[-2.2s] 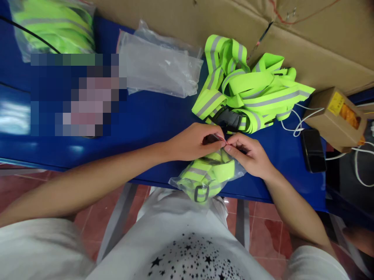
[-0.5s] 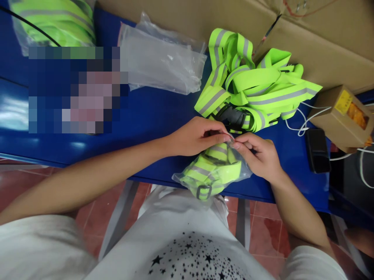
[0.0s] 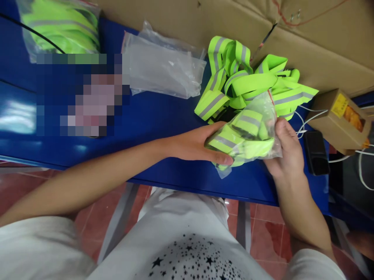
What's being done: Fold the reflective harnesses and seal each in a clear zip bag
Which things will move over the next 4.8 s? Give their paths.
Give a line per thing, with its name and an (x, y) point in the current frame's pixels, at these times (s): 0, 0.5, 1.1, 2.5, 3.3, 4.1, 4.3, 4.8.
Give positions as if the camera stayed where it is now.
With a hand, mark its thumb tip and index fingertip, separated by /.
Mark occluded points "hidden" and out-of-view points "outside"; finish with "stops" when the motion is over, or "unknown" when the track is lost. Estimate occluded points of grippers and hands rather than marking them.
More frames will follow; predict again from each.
neon reflective harness in clear zip bag: (245, 136) (221, 52) (186, 44) outside outside stops
neon reflective harness with black buckle: (225, 84) (225, 84) (225, 84) (225, 84) (225, 84) (225, 84) (228, 108) (229, 106)
left hand: (231, 165)/(238, 136) (206, 82)/(196, 48) (157, 18)/(184, 24) outside (149, 102)/(130, 53) (212, 120)/(224, 94) (212, 123)/(222, 110) (191, 109)/(201, 92)
right hand: (275, 123)/(267, 130) (265, 123)/(250, 130) (260, 133)/(246, 139) (244, 136)/(233, 141) (239, 139)/(230, 142) (232, 152)/(226, 151) (238, 146)/(234, 141) (245, 143)/(250, 128)

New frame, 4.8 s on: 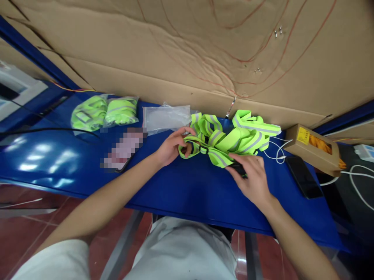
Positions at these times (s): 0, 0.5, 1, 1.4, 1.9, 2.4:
neon reflective harness with black buckle: (212, 144) (218, 146) (209, 141) (207, 139) (185, 67) (194, 87)
left hand: (187, 147)/(194, 136) (220, 177)/(237, 163) (216, 172)/(221, 162) (217, 165)/(212, 159) outside unknown
right hand: (228, 169)/(228, 157) (233, 172)/(237, 143) (225, 177)/(224, 155) (220, 174)/(222, 150) (233, 157)/(240, 140) (244, 152)/(244, 142)

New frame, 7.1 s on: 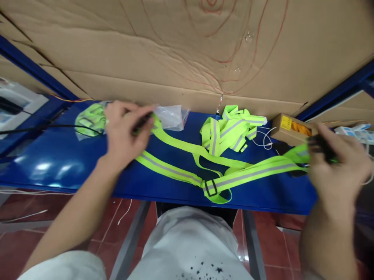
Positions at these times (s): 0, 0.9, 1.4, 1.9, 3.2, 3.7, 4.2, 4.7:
neon reflective harness with black buckle: (210, 173) (209, 170) (208, 171) (209, 169) (199, 165) (205, 178) (208, 180) (201, 185)
left hand: (155, 122)/(153, 110) (206, 155)/(206, 132) (213, 155)/(209, 130) (216, 159)/(213, 130) (221, 149)/(224, 134) (216, 160)/(217, 154) (217, 169)/(220, 166) (213, 178)/(216, 171)
right hand: (299, 144)/(304, 123) (228, 151)/(218, 133) (222, 152)/(215, 130) (212, 162)/(218, 128) unknown

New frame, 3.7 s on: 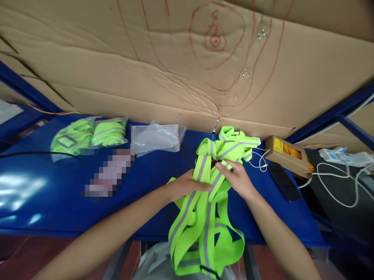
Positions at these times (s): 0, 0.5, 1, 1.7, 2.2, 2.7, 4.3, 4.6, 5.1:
neon reflective harness with black buckle: (205, 210) (208, 213) (200, 220) (203, 220) (201, 217) (200, 212) (205, 205) (206, 204) (202, 204)
left hand: (216, 190)/(216, 179) (218, 202)/(220, 194) (214, 210)/(217, 201) (216, 217)/(223, 207) (218, 189)/(212, 193) (203, 179)/(203, 179) (213, 179)/(198, 140) (214, 177)/(211, 165) (215, 186)/(215, 175)
right hand: (216, 165)/(218, 174) (215, 163)/(214, 165) (202, 200)/(201, 167) (207, 199)/(201, 169) (205, 193)/(202, 166) (208, 186)/(213, 156) (216, 176)/(214, 165) (215, 169)/(215, 172) (210, 175)/(200, 163)

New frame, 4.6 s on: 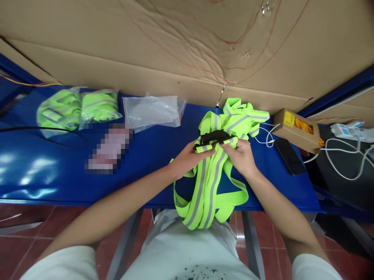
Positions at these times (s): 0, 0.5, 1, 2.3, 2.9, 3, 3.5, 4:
neon reflective harness with black buckle: (210, 177) (206, 177) (200, 188) (236, 189) (201, 194) (198, 192) (206, 180) (207, 177)
left hand: (219, 151)/(215, 140) (220, 159)/(219, 149) unknown
right hand: (219, 142)/(219, 147) (214, 148)/(202, 137) (197, 166)/(197, 148) (237, 161)/(236, 155) (220, 150)/(216, 154) (220, 151)/(212, 149) (214, 160)/(215, 146) (216, 151)/(213, 147)

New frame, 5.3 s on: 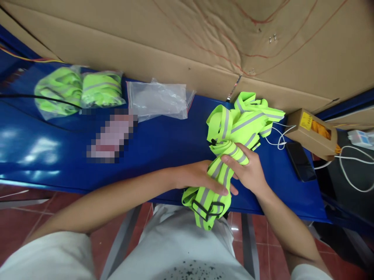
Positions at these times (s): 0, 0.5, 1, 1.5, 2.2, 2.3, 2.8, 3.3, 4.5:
neon reflective harness with black buckle: (217, 180) (224, 174) (220, 178) (218, 176) (216, 174) (215, 171) (212, 170) (213, 175) (221, 166)
left hand: (230, 194)/(236, 183) (232, 199)/(239, 186) (222, 223)/(237, 202) (219, 203)/(231, 196) (220, 192)/(227, 189) (220, 191)/(228, 185) (225, 189)/(227, 187) (223, 199)/(228, 189) (228, 182)/(223, 175)
right hand: (220, 157)/(222, 152) (223, 156)/(233, 139) (230, 148)/(219, 152) (232, 147)/(221, 147) (229, 145)/(216, 153) (229, 144)/(214, 155) (227, 160)/(220, 147) (211, 183)/(214, 145) unknown

